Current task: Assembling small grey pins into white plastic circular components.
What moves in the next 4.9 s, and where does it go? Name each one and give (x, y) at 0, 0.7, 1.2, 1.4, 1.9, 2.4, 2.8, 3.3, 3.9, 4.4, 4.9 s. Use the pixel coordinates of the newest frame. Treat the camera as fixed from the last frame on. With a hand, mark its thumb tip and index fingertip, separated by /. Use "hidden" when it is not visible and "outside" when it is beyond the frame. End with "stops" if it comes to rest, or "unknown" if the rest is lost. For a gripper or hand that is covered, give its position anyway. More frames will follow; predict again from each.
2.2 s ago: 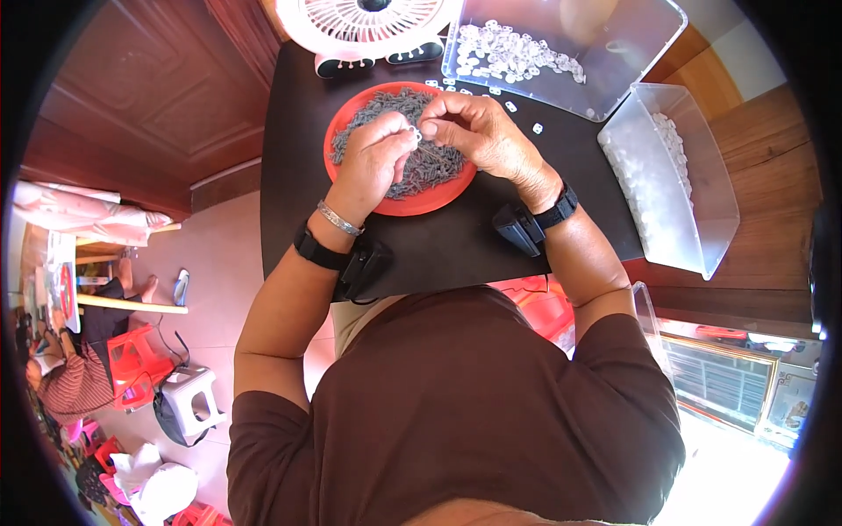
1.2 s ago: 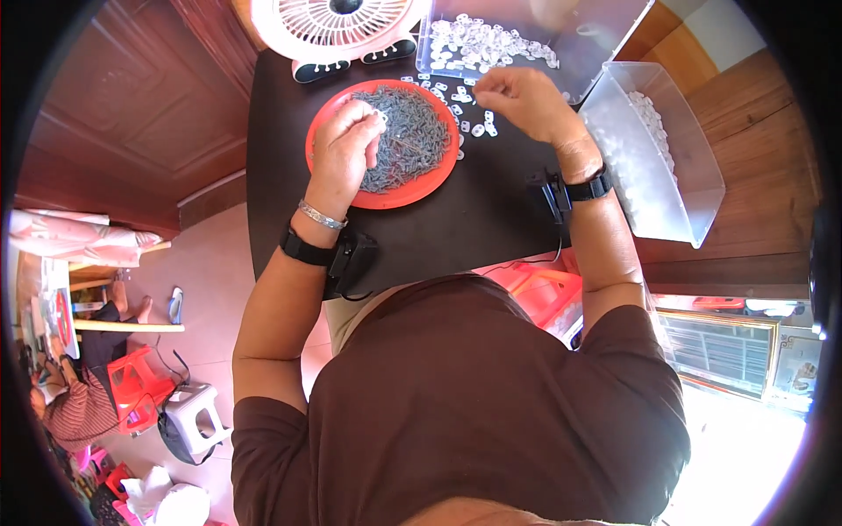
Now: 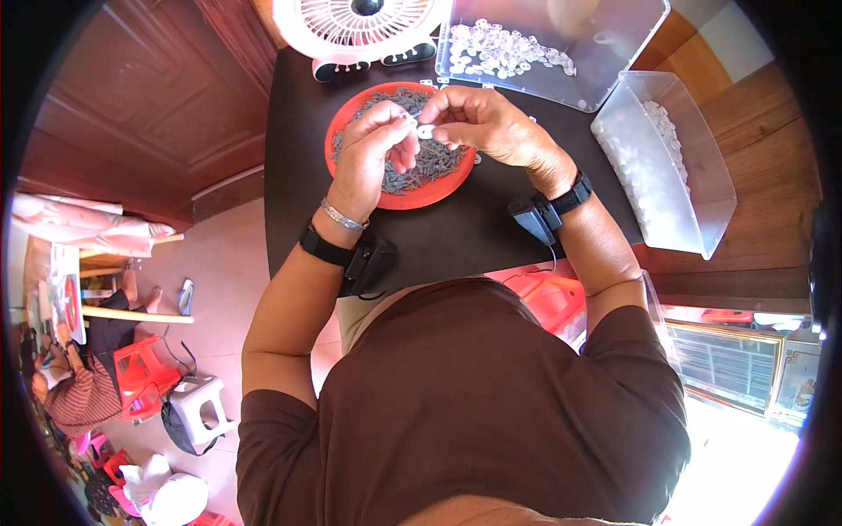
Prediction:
white plastic round component: (410, 122) (393, 119) (396, 118) (400, 122) (407, 127) stops
small white two-hole plastic piece: (425, 131) (408, 134) (412, 124) (423, 108) (417, 114) stops
left hand: (401, 117)/(411, 133) (383, 115)/(394, 128) (391, 116)/(399, 128) (394, 121)/(400, 134) (402, 125)/(405, 139) unknown
right hand: (437, 136)/(422, 124) (415, 134)/(411, 127) (418, 127)/(408, 118) (429, 109)/(420, 101) (428, 113)/(419, 106) (427, 116)/(419, 108) (423, 125)/(413, 115) (414, 144)/(403, 118) (417, 140)/(407, 113) (426, 120)/(419, 111) (426, 123)/(417, 110)

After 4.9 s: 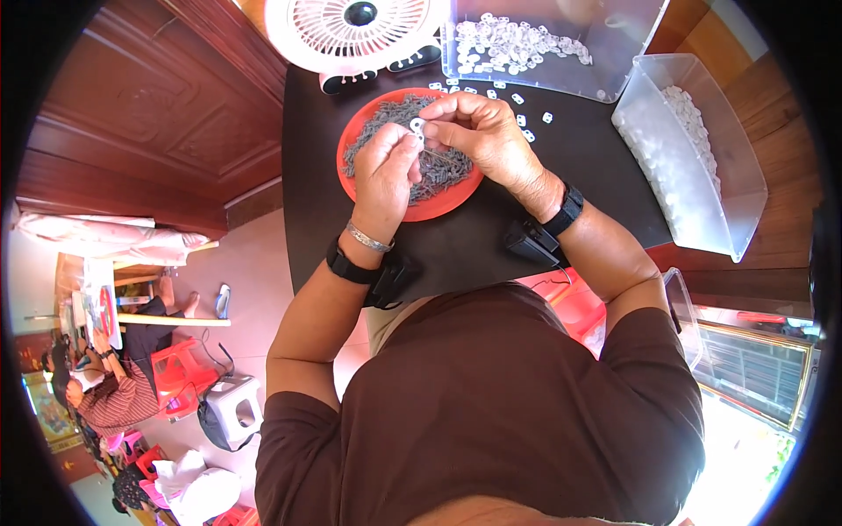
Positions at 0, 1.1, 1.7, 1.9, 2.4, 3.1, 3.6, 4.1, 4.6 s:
small white two-hole plastic piece: (417, 126) (417, 132) (423, 140) (419, 140) (422, 144) (425, 145) (418, 136) stops
left hand: (412, 135)/(421, 150) (411, 137)/(425, 143) (411, 134)/(427, 146) (401, 133)/(423, 146) (404, 139)/(422, 157) (408, 142)/(423, 161) (405, 142)/(415, 157) (398, 141)/(403, 161) (405, 146)/(404, 165)
right hand: (432, 131)/(421, 118) (422, 153)/(413, 129) (421, 160)/(414, 133) (420, 162)/(413, 131) (422, 169)/(414, 134) (423, 173)/(416, 136) (423, 151)/(420, 145) (421, 154)/(423, 159) (422, 154)/(429, 159)

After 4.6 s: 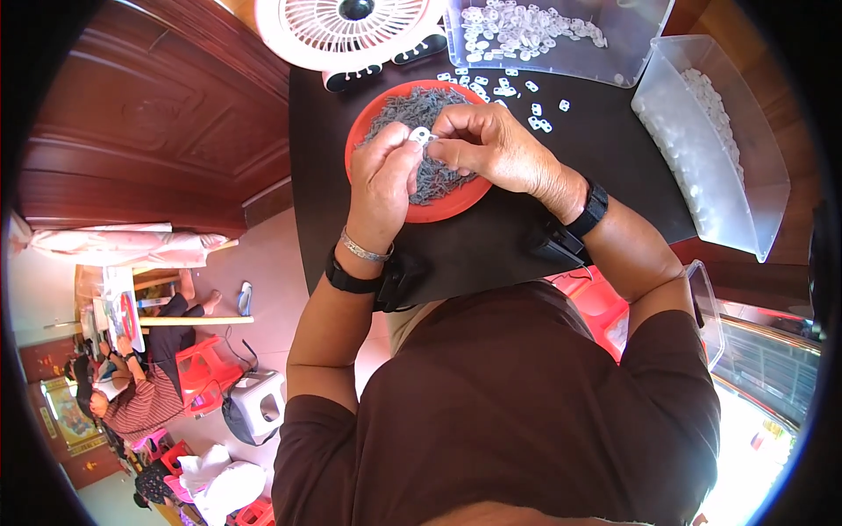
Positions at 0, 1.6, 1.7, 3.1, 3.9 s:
white plastic round component: (420, 135) (428, 151) (428, 152) (432, 151) (425, 145)
right hand: (432, 152)/(440, 157) (434, 175)/(425, 146) (434, 174)/(425, 146) (440, 171)/(419, 141) (432, 168)/(421, 138)

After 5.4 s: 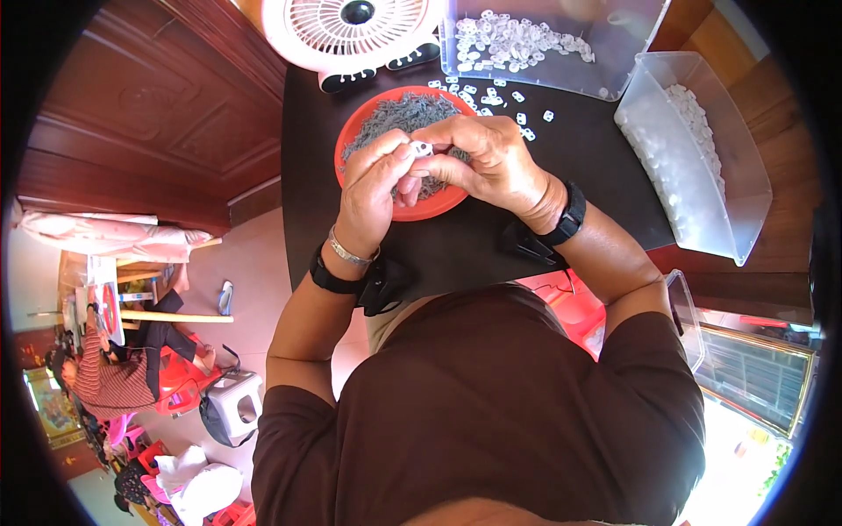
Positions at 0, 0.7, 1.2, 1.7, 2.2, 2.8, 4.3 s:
left hand: (404, 142)/(415, 172) (402, 152)/(420, 173) (403, 140)/(417, 157) (396, 144)/(413, 152) (397, 143)/(411, 157) (396, 136)/(416, 152) (395, 133)/(419, 145)
right hand: (422, 170)/(420, 143) (423, 165)/(425, 161) (426, 158)/(413, 132) (420, 164)/(406, 132) (421, 167)/(410, 137) (421, 160)/(405, 137) (418, 167)/(416, 142)

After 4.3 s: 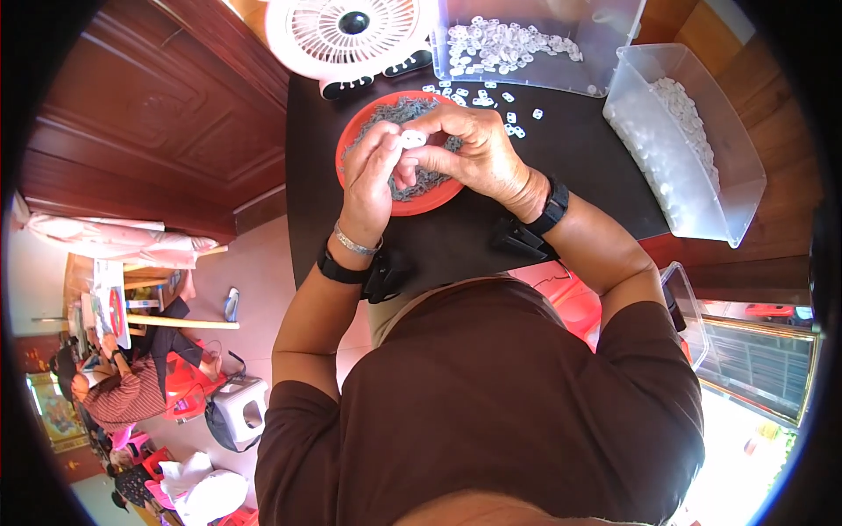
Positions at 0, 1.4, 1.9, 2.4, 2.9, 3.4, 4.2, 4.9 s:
white plastic round component: (412, 139) (537, 193) (538, 192) (531, 195) (532, 201) (534, 202) (525, 203) (518, 206)
small white two-hole plastic piece: (413, 138) (539, 192) (539, 192) (532, 194) (533, 200) (535, 202) (525, 202) (518, 205)
left hand: (390, 132)/(413, 143) (529, 170)/(524, 194) (528, 170)/(526, 192) (517, 170)/(521, 190) (522, 176)/(523, 197) (531, 182)/(522, 207) (520, 191)/(518, 185) (515, 197)/(509, 188)
right hand: (411, 163)/(409, 139) (528, 214)/(542, 188) (533, 207)/(543, 189) (522, 214)/(535, 188) (520, 220)/(536, 192) (521, 220)/(537, 191) (526, 210)/(536, 195) (526, 216)/(530, 199)

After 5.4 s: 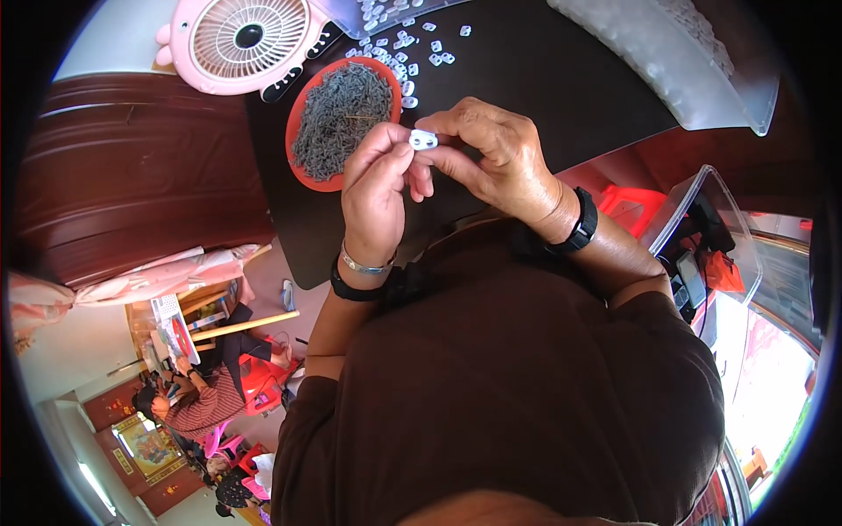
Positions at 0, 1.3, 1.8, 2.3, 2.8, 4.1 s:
white plastic round component: (422, 141) (426, 165) hidden hidden hidden hidden
small white two-hole plastic piece: (422, 139) (426, 165) hidden hidden hidden hidden
left hand: (401, 145)/(420, 142) (413, 162)/(409, 180) (417, 186)/(401, 196) (394, 195)/(401, 214) (359, 187)/(372, 213) (352, 182)/(380, 196)
right hand: (430, 156)/(427, 129) (419, 183)/(435, 170) (432, 192)/(440, 177) (396, 209)/(407, 187) (376, 207)/(390, 193) (410, 105)/(427, 90)

